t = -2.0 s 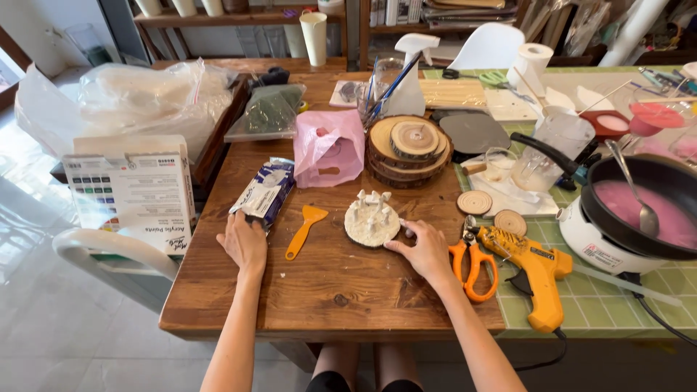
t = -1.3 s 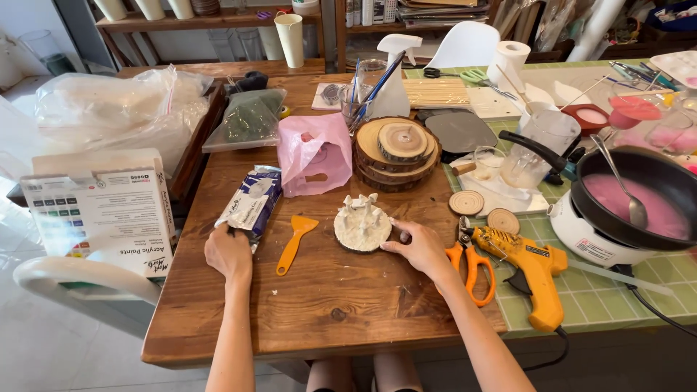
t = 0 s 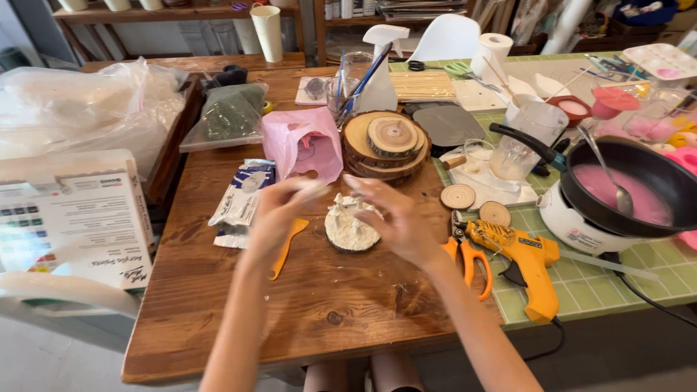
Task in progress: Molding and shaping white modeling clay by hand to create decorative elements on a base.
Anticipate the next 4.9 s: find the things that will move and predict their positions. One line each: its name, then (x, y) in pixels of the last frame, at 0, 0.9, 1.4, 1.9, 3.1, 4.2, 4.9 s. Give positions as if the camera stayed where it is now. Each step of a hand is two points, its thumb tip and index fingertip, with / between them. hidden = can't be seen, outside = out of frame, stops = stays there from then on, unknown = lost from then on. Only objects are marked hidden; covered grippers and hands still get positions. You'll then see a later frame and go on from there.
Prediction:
small piece of white clay: (319, 189) (359, 199) (358, 190) (355, 193) (357, 202) (359, 199) (396, 178)
left hand: (316, 190)/(324, 188) (352, 209)/(353, 199) (354, 201)/(357, 190) (348, 203)/(347, 193) (352, 209)/(349, 196) (349, 205)/(349, 197) (342, 217)/(340, 205)
right hand: (354, 210)/(351, 176) (376, 201)/(360, 212) (373, 199)/(362, 192) (371, 199)/(359, 197) (367, 207)/(358, 213) (370, 203)/(357, 214) (403, 181)/(396, 178)

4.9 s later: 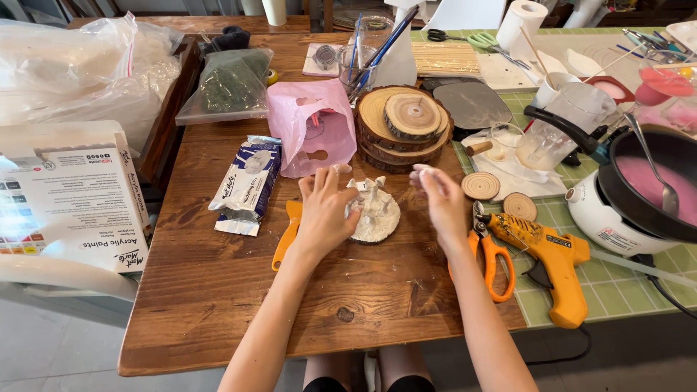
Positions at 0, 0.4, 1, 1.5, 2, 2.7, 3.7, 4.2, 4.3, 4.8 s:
small piece of white clay: (417, 169) (413, 177) (418, 202) (390, 223) hidden hidden hidden hidden hidden hidden
left hand: (357, 211)/(355, 198) (356, 212)/(360, 201) (352, 211)/(357, 204) (356, 210)/(361, 205) (355, 212)/(358, 208) (356, 209)/(362, 197) (361, 205)/(355, 193) (347, 206)/(360, 197) (349, 206)/(360, 196) (357, 196)/(360, 188)
right hand: (425, 173)/(416, 169) (416, 181)/(406, 176) (413, 214)/(412, 204) (392, 234)/(388, 218) (385, 229)/(381, 214) (382, 226)/(376, 212) (375, 225)/(368, 204) (378, 222)/(370, 201) (376, 222)/(370, 202) (376, 225)/(373, 211)

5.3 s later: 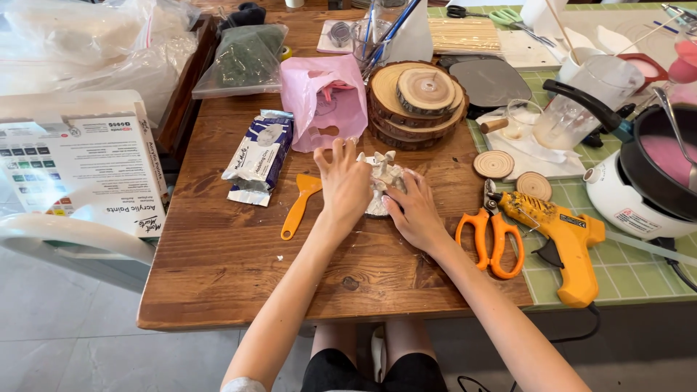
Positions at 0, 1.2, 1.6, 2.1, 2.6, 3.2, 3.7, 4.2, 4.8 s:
left hand: (359, 183)/(362, 180) (359, 189)/(365, 183) (370, 212)/(366, 190) (368, 211)/(362, 186) (367, 213)/(364, 191) (366, 209)/(368, 194) (369, 210)/(364, 189) (368, 209)/(366, 187) (366, 212)/(362, 196)

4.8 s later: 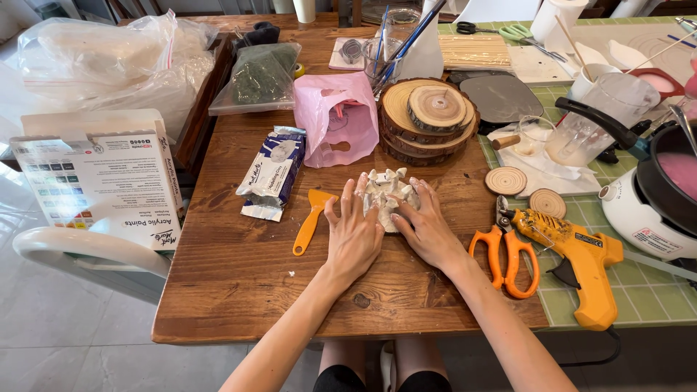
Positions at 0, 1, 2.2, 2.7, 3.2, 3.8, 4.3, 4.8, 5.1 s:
left hand: (378, 225)/(374, 208) (383, 223)/(376, 201) (345, 205)/(351, 190) (358, 200)/(371, 190) (351, 203)/(369, 197) (352, 193)/(370, 188) (356, 200)/(374, 193) (354, 194)/(372, 186) (340, 199)/(357, 188)
right hand: (394, 218)/(390, 199) (392, 224)/(392, 198) (389, 234)/(398, 202) stops

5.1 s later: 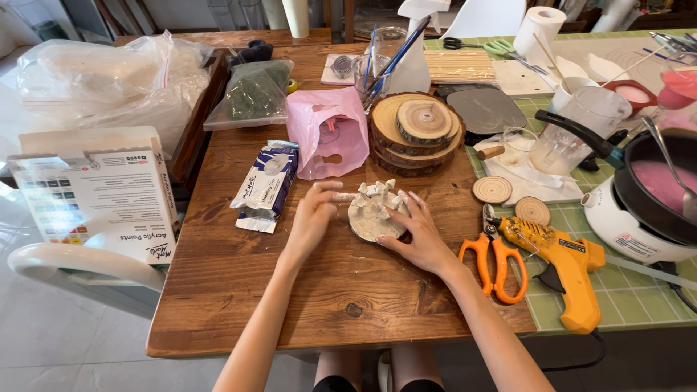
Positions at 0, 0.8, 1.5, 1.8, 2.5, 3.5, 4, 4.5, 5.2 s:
small piece of white clay: hidden hidden hidden (249, 221) (365, 236) (362, 256) (350, 268) (365, 255) (364, 267)
left hand: (327, 208)/(343, 197) (255, 213)/(241, 211) (263, 211)/(252, 211) (262, 217)/(264, 220) (358, 241)/(369, 245) (258, 211)/(248, 208) (253, 212)/(244, 208) (260, 208)/(248, 212) (360, 270)/(357, 264)
right hand: (379, 243)/(384, 210) (392, 220)/(393, 208) (463, 184)/(437, 178) (433, 212)/(412, 213) (382, 234)/(378, 228) (371, 256)/(359, 260) (358, 269)/(347, 271) (372, 256)/(357, 245) (376, 263)/(363, 262)

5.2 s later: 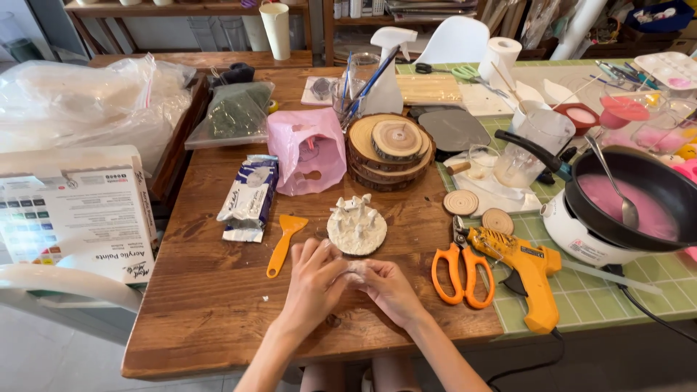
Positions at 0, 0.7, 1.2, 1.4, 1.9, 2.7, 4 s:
small piece of white clay: (353, 271) (360, 179) (360, 189) (357, 185) (362, 193) (362, 183) (355, 188)
left hand: (349, 274)/(347, 268) (356, 183)/(355, 176) (348, 193)/(355, 183) (358, 194)/(359, 179) (362, 197)/(365, 188) (354, 189)/(354, 170) (354, 196)/(356, 190)
right hand: (364, 268)/(351, 268) (376, 173)/(362, 184) (379, 190)/(369, 199) (374, 193)/(363, 192) (373, 196)/(365, 194) (374, 191)/(370, 182) (366, 201)/(363, 190)

